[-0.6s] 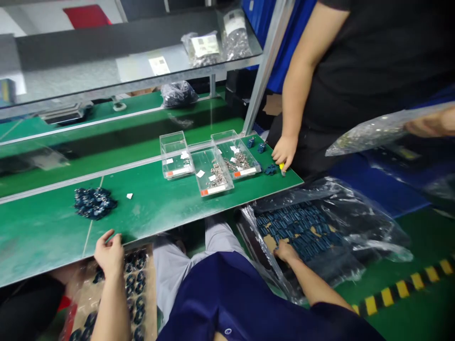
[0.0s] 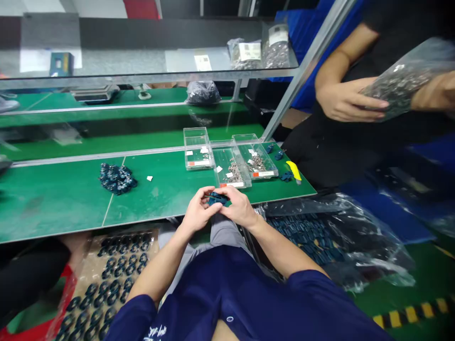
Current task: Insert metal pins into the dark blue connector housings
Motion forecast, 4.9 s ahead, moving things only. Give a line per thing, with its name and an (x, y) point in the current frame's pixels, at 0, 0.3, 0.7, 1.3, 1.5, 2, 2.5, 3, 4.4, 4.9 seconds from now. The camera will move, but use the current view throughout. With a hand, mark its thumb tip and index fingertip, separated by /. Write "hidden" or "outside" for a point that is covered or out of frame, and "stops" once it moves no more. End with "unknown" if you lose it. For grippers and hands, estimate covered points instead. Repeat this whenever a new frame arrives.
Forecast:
dark blue connector housing: (218, 199) (201, 194) (206, 204) (201, 200) (192, 201) (186, 209) (186, 205) (190, 206) (209, 197) (204, 203)
left hand: (221, 205)/(215, 189) (196, 195)/(197, 188) (211, 210)/(210, 192) (207, 204)/(204, 193) (204, 202)/(199, 193) (197, 209)/(192, 204) (192, 209)/(189, 195) (188, 210)/(190, 193) (216, 199)/(209, 189) (212, 205)/(206, 195)
right hand: (214, 205)/(216, 193) (201, 200)/(201, 187) (213, 206)/(209, 196) unknown

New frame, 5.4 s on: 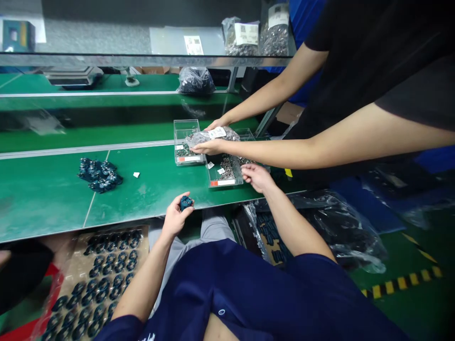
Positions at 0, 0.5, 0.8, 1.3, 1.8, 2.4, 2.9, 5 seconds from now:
dark blue connector housing: (186, 203) (184, 205) (179, 205) (185, 201) (187, 199) (182, 202) (178, 203) (156, 199)
clear plastic tray of metal pins: (188, 143) (188, 143) (188, 143) (188, 143) (188, 143) (188, 143) (188, 143) (186, 158)
left hand: (194, 206)/(190, 193) (196, 205)/(190, 197) (189, 206)/(185, 199) (194, 205)/(187, 195) (194, 201)/(190, 189) (183, 202)/(188, 195) (183, 206)/(185, 200) (158, 200)/(160, 193)

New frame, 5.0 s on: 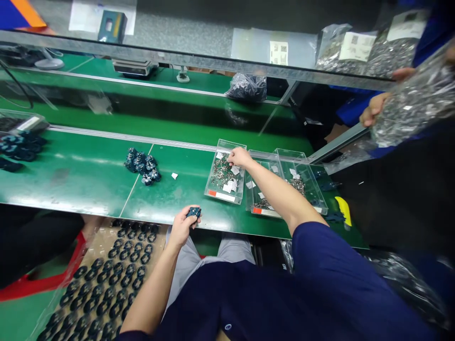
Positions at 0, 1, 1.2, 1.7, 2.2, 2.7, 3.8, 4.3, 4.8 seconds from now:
dark blue connector housing: (193, 213) (210, 227) (214, 227) (221, 229) (216, 230) (139, 202) hidden hidden hidden
left hand: (196, 216)/(197, 208) (225, 233)/(215, 219) (227, 234)/(215, 218) (227, 241)/(221, 216) (222, 231)/(221, 221) (147, 201)/(140, 196) unknown
right hand: (228, 161)/(229, 160) (224, 234)/(225, 234) (234, 232)/(232, 232) (234, 234)/(231, 235) (227, 232)/(224, 231) (229, 205)/(230, 188) (338, 259)/(340, 266) (316, 269)/(319, 280) (322, 268)/(326, 279)

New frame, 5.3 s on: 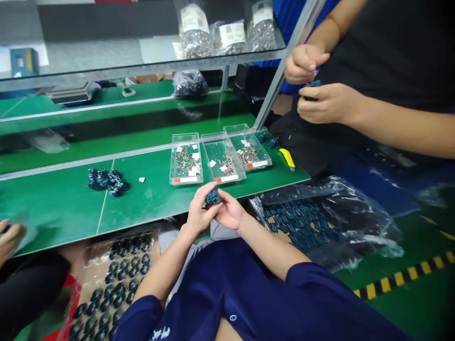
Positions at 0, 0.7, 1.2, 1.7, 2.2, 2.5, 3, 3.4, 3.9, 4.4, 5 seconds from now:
dark blue connector housing: (213, 198) (192, 203) (184, 200) (181, 209) (185, 209) (190, 207) (197, 205) (198, 199) (196, 199) (189, 198) (184, 204)
left hand: (221, 205)/(217, 187) (201, 202)/(194, 197) (194, 199)/(188, 195) (191, 207)/(185, 205) (191, 209)/(189, 202) (190, 208)/(192, 202) (203, 206)/(200, 198) (206, 201)/(199, 193) (203, 201)/(196, 193) (202, 198)/(194, 190) (183, 202)/(183, 196)
right hand: (217, 190)/(210, 196) (217, 161)/(216, 160) (206, 174)/(209, 173) (194, 206)/(191, 203) (191, 211)/(191, 212) (192, 210)/(193, 211) (198, 208)/(201, 203) (245, 146)/(246, 148) (245, 150)/(245, 151) (204, 205)/(200, 204) (189, 200)/(189, 203)

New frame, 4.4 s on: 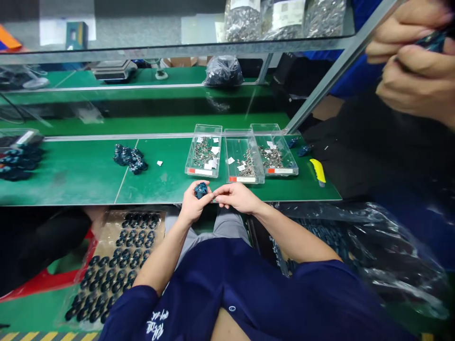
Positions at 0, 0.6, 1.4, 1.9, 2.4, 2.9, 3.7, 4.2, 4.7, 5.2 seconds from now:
dark blue connector housing: (201, 190) (195, 195) (196, 195) (181, 190) (176, 188) (173, 186) (181, 193) (182, 197) (177, 196) (122, 184)
left hand: (214, 193)/(208, 183) (194, 193)/(196, 187) (200, 197)/(200, 191) (183, 193)/(183, 185) (179, 189)/(179, 183) (180, 188)/(175, 179) (183, 194)/(181, 186) (184, 197)/(183, 190) (185, 197)/(180, 193) (131, 182)/(126, 178)
right hand: (215, 201)/(211, 198) (201, 192)/(201, 195) (202, 191)/(203, 193) unknown

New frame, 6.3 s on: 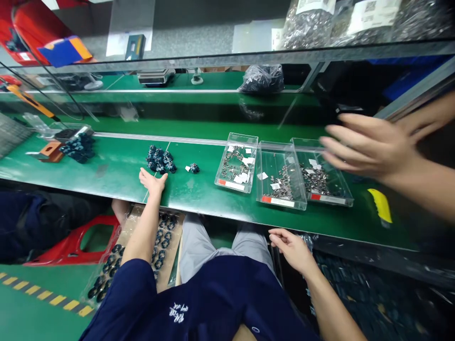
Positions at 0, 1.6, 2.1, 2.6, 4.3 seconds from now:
left hand: (167, 174)/(143, 168) (147, 195)/(139, 188) (169, 209)/(162, 201) (222, 231)/(223, 219) (230, 220)/(224, 207)

